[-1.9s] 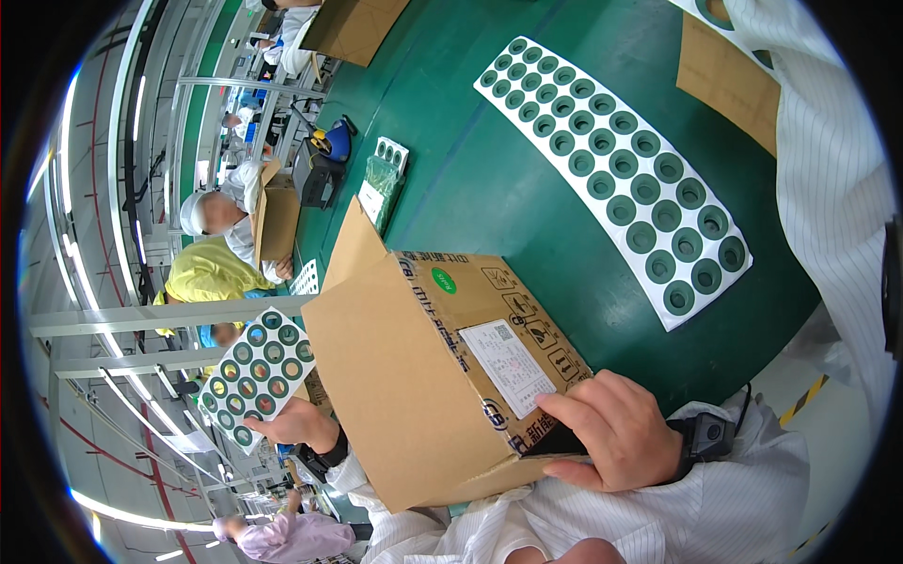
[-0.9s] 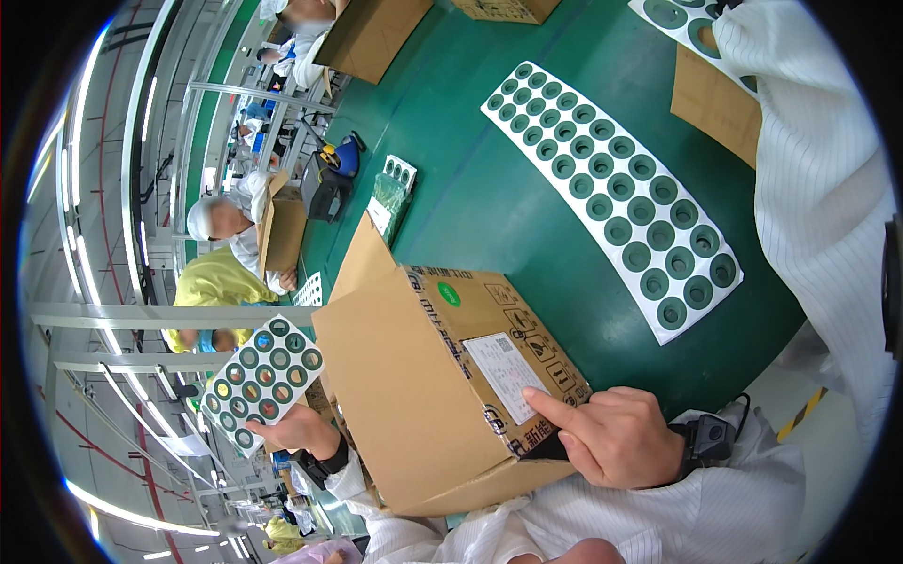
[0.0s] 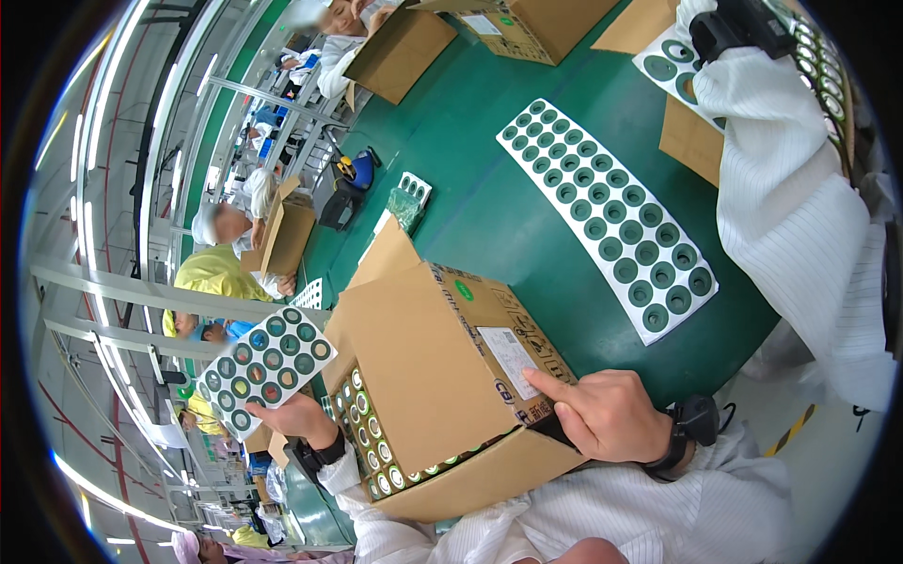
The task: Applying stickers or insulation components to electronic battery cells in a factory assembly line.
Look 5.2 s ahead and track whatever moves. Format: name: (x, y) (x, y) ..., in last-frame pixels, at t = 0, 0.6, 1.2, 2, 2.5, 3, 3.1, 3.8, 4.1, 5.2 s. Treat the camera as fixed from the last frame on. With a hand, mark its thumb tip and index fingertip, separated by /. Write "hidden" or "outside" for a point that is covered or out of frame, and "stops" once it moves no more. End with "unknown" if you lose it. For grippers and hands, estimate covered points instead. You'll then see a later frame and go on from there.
left hand: (261, 385)/(245, 383) (276, 384)/(259, 388) (264, 413)/(259, 388) (262, 421)/(259, 393) (267, 423)/(263, 396) unknown
right hand: (562, 408)/(537, 373) (568, 384)/(540, 359) (608, 347)/(588, 330) (623, 343)/(603, 329) (629, 340)/(607, 327) (631, 335)/(610, 327) (631, 335)/(608, 328) (605, 344)/(586, 330) (601, 344)/(583, 330) (598, 351)/(581, 336)

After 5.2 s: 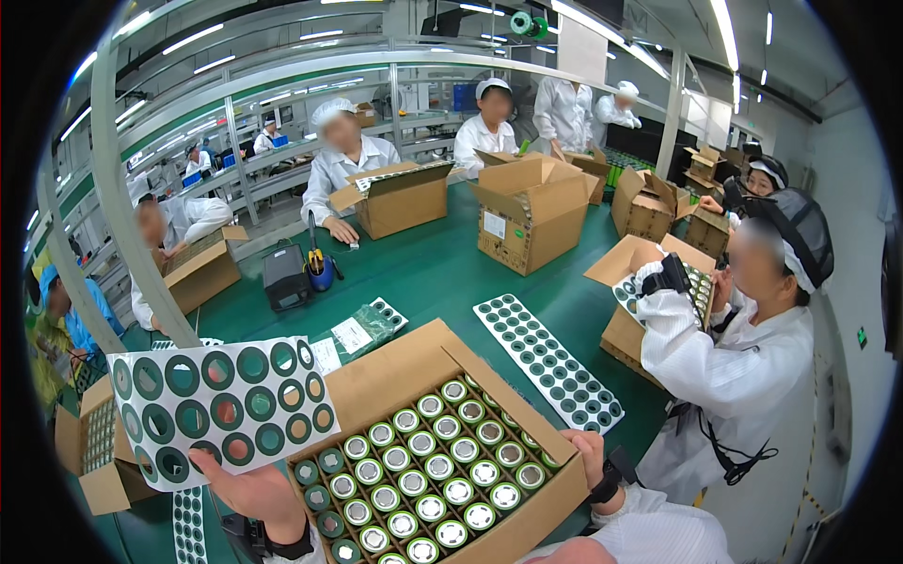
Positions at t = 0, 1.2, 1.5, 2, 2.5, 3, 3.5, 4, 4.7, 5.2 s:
left hand: (198, 453)/(195, 420) (206, 472)/(190, 432) (191, 471)/(181, 436) (221, 466)/(191, 439) (223, 469)/(187, 447) (196, 470)/(168, 450) (189, 468)/(175, 441) (200, 461)/(197, 427) (194, 462)/(194, 426) (192, 463)/(192, 429)

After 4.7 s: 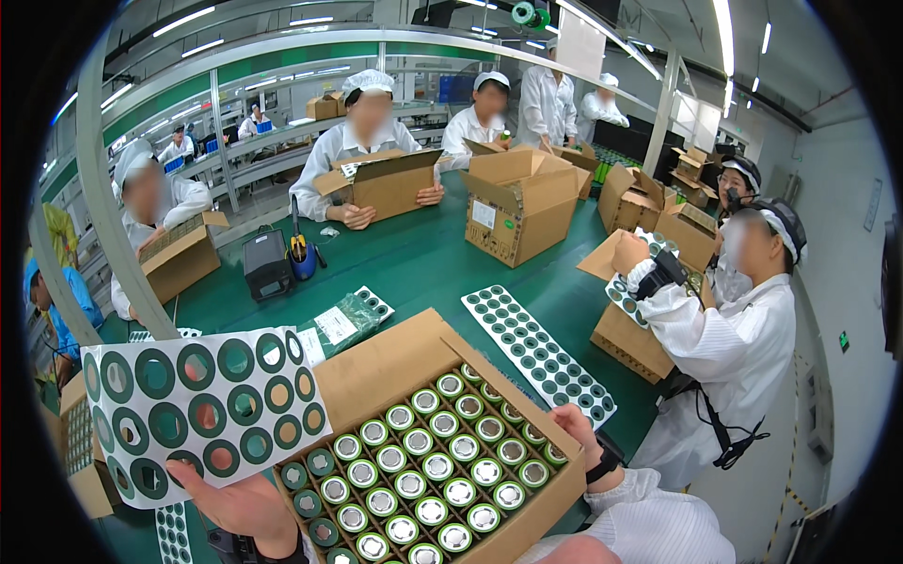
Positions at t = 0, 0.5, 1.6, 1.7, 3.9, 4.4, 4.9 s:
white sheet of green ring stickers: (206, 412) (206, 413) (195, 395) (205, 387) hidden hidden (209, 421)
left hand: (172, 466)/(172, 424) (170, 467)/(169, 428) (180, 432)/(173, 409) (183, 418)/(187, 390) unknown
right hand: (556, 408)/(537, 424) (558, 409)/(538, 425) (592, 459)/(546, 429) (585, 480)/(542, 427) unknown

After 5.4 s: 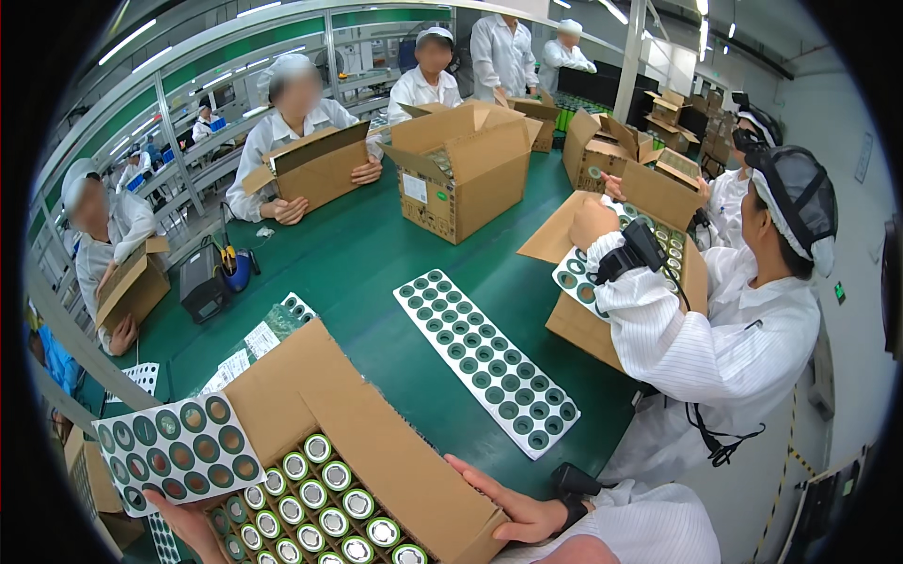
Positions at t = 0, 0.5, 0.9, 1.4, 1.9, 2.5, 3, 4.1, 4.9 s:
white sheet of green ring stickers: (175, 456) (178, 453) (169, 460) (170, 454) (164, 453) (176, 457) (161, 472) (129, 468) (172, 469)

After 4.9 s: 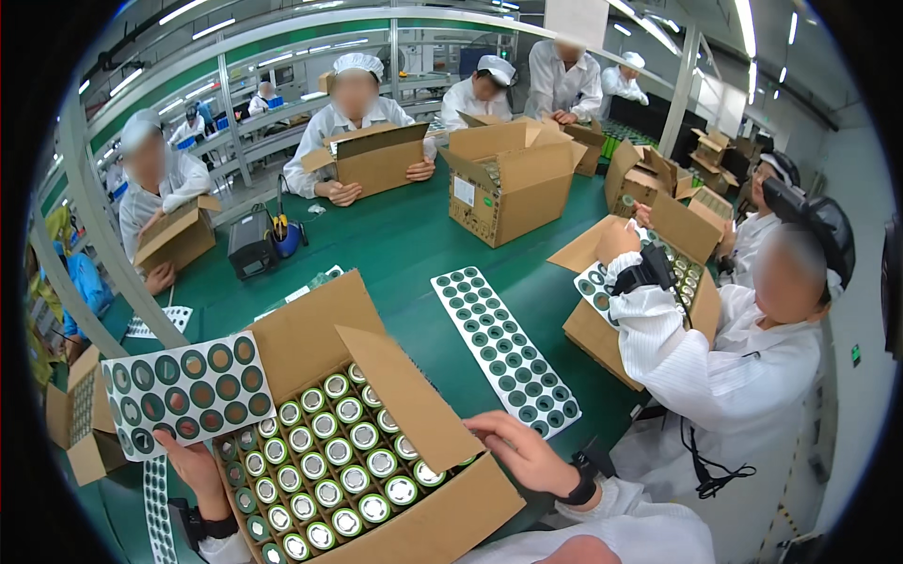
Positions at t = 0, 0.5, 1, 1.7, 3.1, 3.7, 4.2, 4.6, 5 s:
white sheet of green ring stickers: (189, 395) (201, 392) (196, 394) (195, 397) (197, 404) (196, 399) (198, 401) (204, 380) (186, 375)
left hand: (157, 429)/(166, 398) (167, 425)/(175, 396) (164, 436)/(174, 400) (160, 437)/(168, 402) (161, 444)/(169, 409) (160, 441)/(169, 405) (160, 442)/(169, 404) (191, 424)/(200, 397) (190, 407)/(201, 379)
right hand: (492, 437)/(468, 420) (401, 344)/(385, 319) (377, 339)/(370, 345) (376, 343)/(369, 345) (378, 345)/(371, 349) (377, 342)/(369, 347) (378, 343)/(370, 346) (390, 335)/(386, 344) (395, 328)/(392, 340)

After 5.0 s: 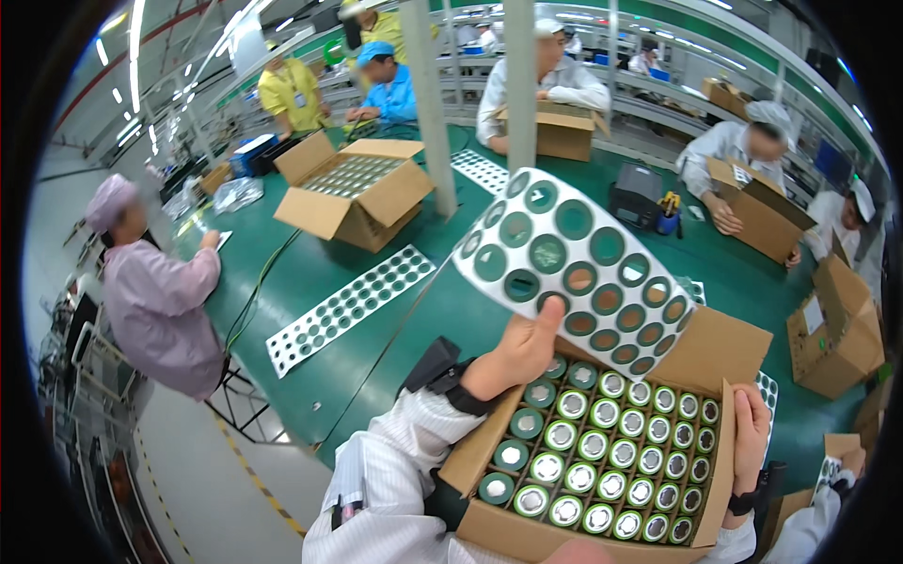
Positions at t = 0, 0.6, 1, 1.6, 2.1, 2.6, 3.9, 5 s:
white sheet of green ring stickers: (571, 271) (381, 187) (417, 211) (479, 211) (446, 251) (560, 310) hidden (500, 222)
left hand: (553, 301)/(578, 286) (336, 221)/(364, 180) (443, 246)/(476, 227) (569, 291)/(585, 256) (557, 313)/(577, 290) (576, 293)/(591, 266) unknown
right hand: (738, 393)/(726, 398) (739, 380)/(724, 387) (737, 387)/(725, 387) (735, 391)/(723, 395) (729, 389)/(722, 386) (726, 391)/(713, 392) stops

